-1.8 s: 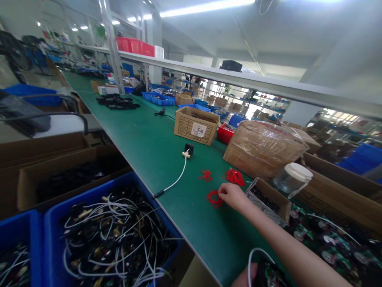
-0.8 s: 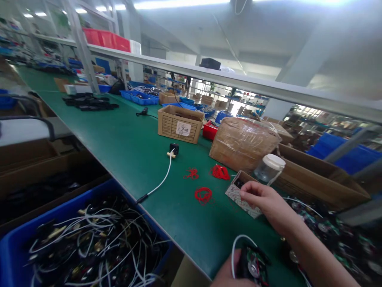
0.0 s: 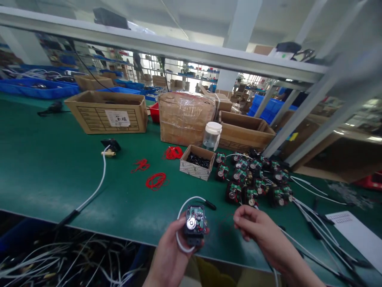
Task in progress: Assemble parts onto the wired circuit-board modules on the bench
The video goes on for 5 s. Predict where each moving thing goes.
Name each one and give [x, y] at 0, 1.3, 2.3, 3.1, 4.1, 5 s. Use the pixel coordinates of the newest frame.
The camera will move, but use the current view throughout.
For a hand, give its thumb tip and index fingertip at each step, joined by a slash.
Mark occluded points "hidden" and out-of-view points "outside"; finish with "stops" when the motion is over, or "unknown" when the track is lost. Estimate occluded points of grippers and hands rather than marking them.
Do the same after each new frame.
black circuit-board module with white cable: [195, 222] [197, 223] [197, 223] [197, 225] [197, 234] [197, 231]
thin red wire: [233, 221] hidden hidden hidden [206, 236] [202, 237]
left hand: [187, 218]/[192, 211] [189, 220]/[194, 214] [190, 220]/[193, 213] [186, 217]/[195, 214] [191, 228]/[201, 218] [185, 218]/[200, 218]
right hand: [232, 217]/[234, 223] [230, 210]/[228, 215] [232, 211]/[230, 214] [231, 220]/[229, 225] [210, 218]/[207, 222] [212, 238]/[209, 247]

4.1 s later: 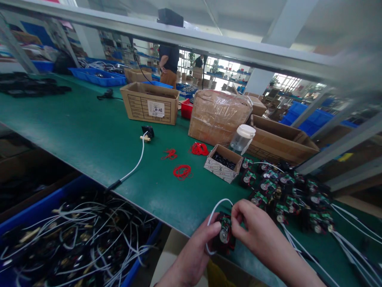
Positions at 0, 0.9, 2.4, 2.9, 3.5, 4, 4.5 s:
left hand: [220, 224]/[228, 217] [214, 212]/[227, 217] [214, 212]/[227, 217] [214, 212]/[228, 216] [224, 229]/[227, 216] [226, 223]/[229, 218] [226, 217]/[231, 223]
right hand: [236, 220]/[233, 223] [242, 240]/[239, 248] [235, 258]/[235, 257] [243, 245]/[243, 252] [237, 224]/[235, 227] [238, 221]/[236, 226] [242, 220]/[238, 224]

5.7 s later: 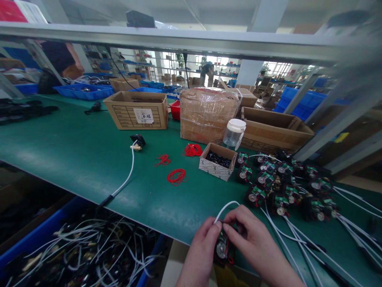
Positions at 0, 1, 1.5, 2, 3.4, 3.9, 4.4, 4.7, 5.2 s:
black circuit-board module with white cable: [225, 243] [224, 246] [223, 239] [222, 234] hidden hidden [227, 238] [229, 236] [229, 235]

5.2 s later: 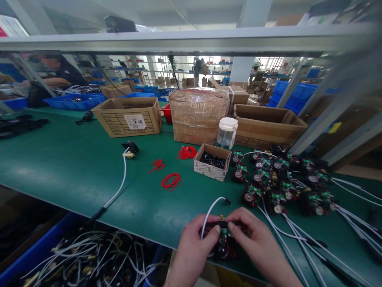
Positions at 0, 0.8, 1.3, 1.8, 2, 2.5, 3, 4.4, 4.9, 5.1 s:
black circuit-board module with white cable: [224, 241] [224, 241] [223, 236] [222, 208] stops
left hand: [219, 228]/[221, 223] [210, 232]/[220, 222] [219, 262]/[205, 211] [215, 224]/[220, 197] [211, 227]/[215, 195] [219, 251]/[223, 249] unknown
right hand: [228, 224]/[225, 228] [235, 232]/[234, 234] [233, 225]/[230, 228] [230, 201]/[227, 202] [230, 200]/[226, 202] [229, 198]/[227, 202] [228, 204]/[225, 204] [222, 242]/[215, 243] [230, 240]/[230, 242] [230, 224]/[229, 225]

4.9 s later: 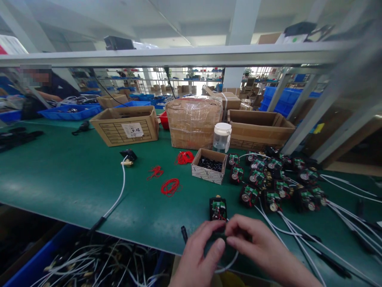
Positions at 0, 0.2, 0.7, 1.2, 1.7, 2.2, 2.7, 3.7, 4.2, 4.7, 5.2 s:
left hand: [222, 239]/[227, 228] [208, 214]/[229, 225] [204, 210]/[228, 223] [222, 235]/[222, 237] [212, 216]/[217, 216] [208, 209]/[214, 211] [210, 203]/[214, 204] [211, 202]/[216, 200] stops
right hand: [229, 239]/[229, 242] [228, 223]/[227, 225] [234, 214]/[231, 219] [229, 229]/[229, 236] [229, 214]/[228, 221] [227, 209]/[226, 215] [225, 203]/[224, 207] [226, 202]/[224, 201] stops

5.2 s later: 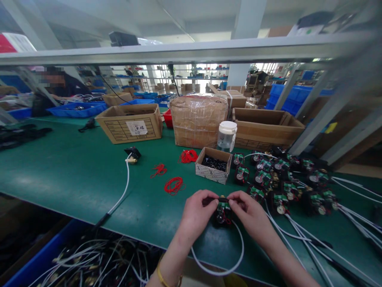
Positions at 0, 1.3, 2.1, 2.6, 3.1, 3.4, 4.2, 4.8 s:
left hand: [216, 201]/[219, 200] [213, 202]/[219, 199] [213, 206]/[218, 199] [212, 209]/[218, 198] [212, 222]/[218, 198] [213, 224]/[218, 199] [212, 225]/[218, 201] [211, 214]/[219, 200]
right hand: [230, 201]/[227, 202] [229, 200]/[228, 204] [233, 204]/[227, 202] [231, 206]/[226, 201] [233, 220]/[226, 202] [232, 224]/[226, 202] [234, 224]/[227, 201] [235, 183]/[229, 179]

